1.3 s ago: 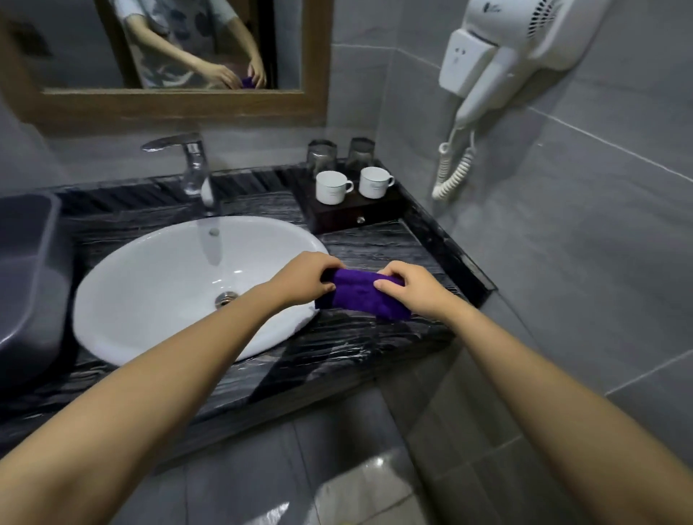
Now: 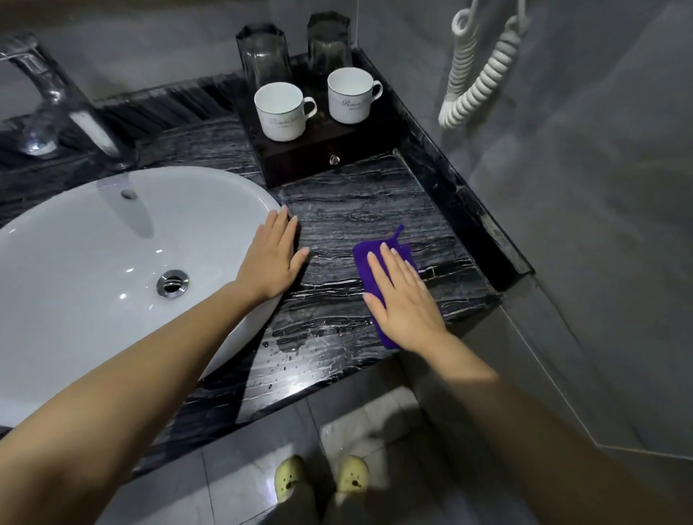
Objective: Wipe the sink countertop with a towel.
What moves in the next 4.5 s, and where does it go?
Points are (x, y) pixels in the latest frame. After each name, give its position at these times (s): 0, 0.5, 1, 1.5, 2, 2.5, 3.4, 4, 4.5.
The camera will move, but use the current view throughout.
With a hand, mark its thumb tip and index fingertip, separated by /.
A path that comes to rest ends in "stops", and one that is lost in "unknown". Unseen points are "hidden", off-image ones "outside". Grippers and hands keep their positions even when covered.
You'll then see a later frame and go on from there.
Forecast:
purple towel: (384, 284) (367, 292) (345, 270) (390, 277) (335, 321) (299, 315) (288, 315) (276, 329) (318, 297)
left hand: (304, 247)/(291, 215) (304, 246)/(291, 216) (298, 258)/(284, 225) (285, 299)/(269, 261) (263, 332)/(253, 286) (243, 330)/(232, 304) (173, 366)/(170, 326) (175, 361)/(167, 329) (173, 369)/(167, 326)
right hand: (367, 292)/(374, 252) (340, 292)/(358, 259) (326, 271)/(332, 235) (384, 278)/(379, 243) (308, 316)/(332, 278) (268, 312)/(297, 273) (260, 318)/(293, 274) (246, 345)/(280, 299) (319, 307)/(301, 267)

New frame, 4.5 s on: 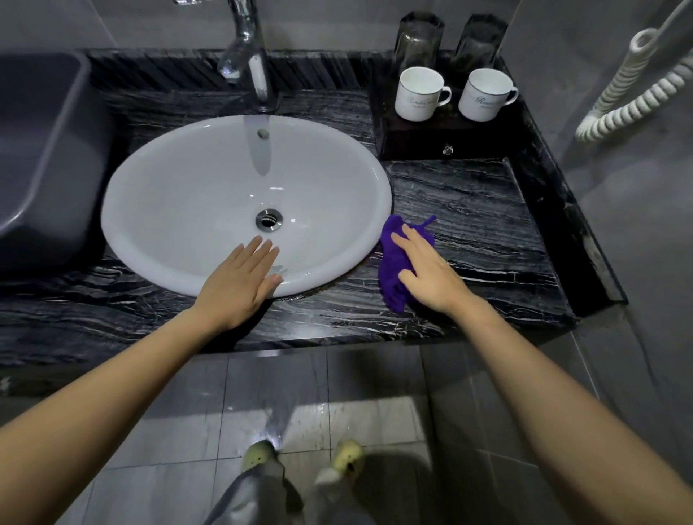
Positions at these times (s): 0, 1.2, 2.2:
purple towel: (403, 262) (240, 324) (80, 302)
left hand: (279, 274)/(272, 245) (198, 317)/(206, 296) (29, 311)/(31, 289)
right hand: (402, 270)/(395, 232) (220, 341)/(251, 298) (112, 284)/(110, 274)

